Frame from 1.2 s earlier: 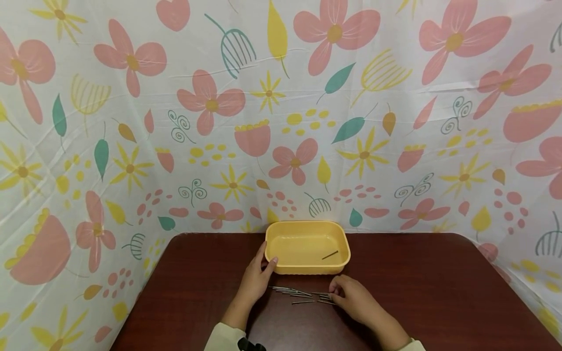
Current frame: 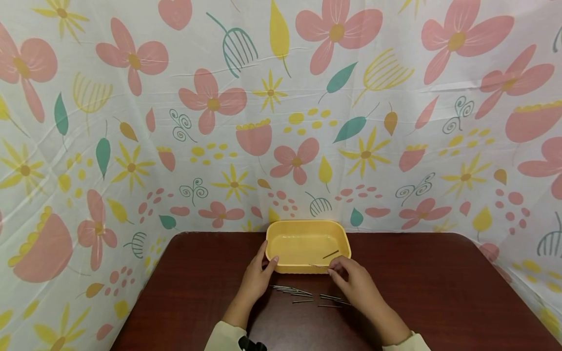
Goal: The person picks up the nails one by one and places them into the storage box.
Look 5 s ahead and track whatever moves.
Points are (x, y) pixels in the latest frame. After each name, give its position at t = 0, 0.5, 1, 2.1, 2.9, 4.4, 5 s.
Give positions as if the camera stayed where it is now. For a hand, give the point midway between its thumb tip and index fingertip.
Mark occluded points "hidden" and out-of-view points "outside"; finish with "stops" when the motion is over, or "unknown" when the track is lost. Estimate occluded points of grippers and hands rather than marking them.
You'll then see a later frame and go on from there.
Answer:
thin metal nail: (321, 266) (322, 251) (319, 241) (319, 258) stops
right hand: (338, 271) (338, 254) (337, 244) (332, 234) (335, 243) (338, 278) (338, 292)

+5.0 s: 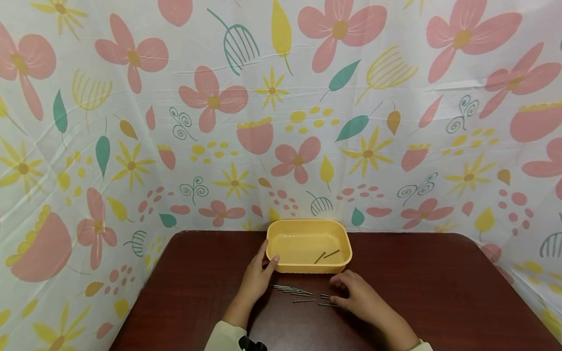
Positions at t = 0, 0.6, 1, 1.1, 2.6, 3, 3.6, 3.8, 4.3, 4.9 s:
thin metal nail: (328, 295) (328, 295) (329, 296) (330, 296) (329, 295) (329, 292) (324, 281) (324, 277) (323, 264) (322, 251)
right hand: (339, 292) (343, 301) (344, 302) (344, 302) (345, 299) (344, 295) (338, 286) (338, 282) (340, 271) (339, 257)

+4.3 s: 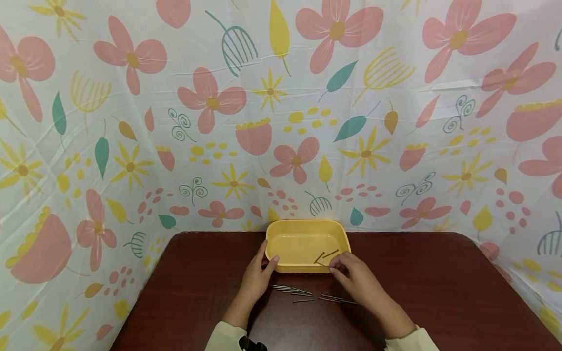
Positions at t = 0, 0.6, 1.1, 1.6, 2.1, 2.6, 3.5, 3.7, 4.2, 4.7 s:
thin metal nail: (322, 264) (322, 251) (326, 255) stops
right hand: (339, 271) (338, 257) (334, 248) (335, 245) (336, 249) (339, 260) (340, 291) (341, 295) (341, 300) (342, 302)

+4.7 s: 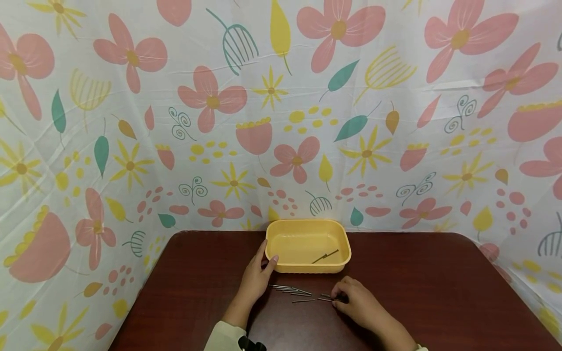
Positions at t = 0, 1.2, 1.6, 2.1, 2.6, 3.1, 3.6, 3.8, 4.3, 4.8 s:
thin metal nail: (328, 295) (328, 295) (328, 295) (327, 295) (328, 295) (327, 291) (324, 280) (324, 275) (323, 263) (321, 253)
right hand: (342, 302) (343, 301) (343, 301) (343, 301) (343, 301) (341, 293) (340, 283) (339, 278) (339, 267) (338, 257)

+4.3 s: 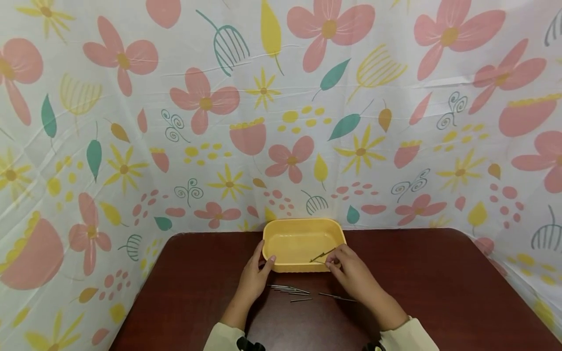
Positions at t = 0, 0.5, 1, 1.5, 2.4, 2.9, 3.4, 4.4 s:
thin metal nail: (320, 262) (317, 252) (317, 248) (319, 250) (322, 255) stops
right hand: (335, 265) (334, 255) (333, 251) (327, 245) (332, 251) (335, 260) (335, 276) (338, 293)

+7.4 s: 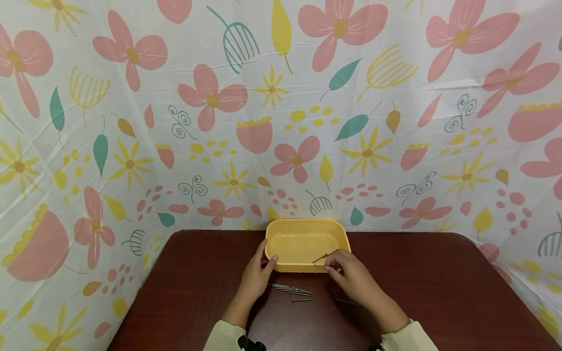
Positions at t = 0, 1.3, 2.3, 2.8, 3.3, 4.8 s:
thin metal nail: (321, 265) (318, 242) (319, 260) stops
right hand: (334, 269) (330, 247) (329, 231) (332, 233) (335, 236) (344, 280)

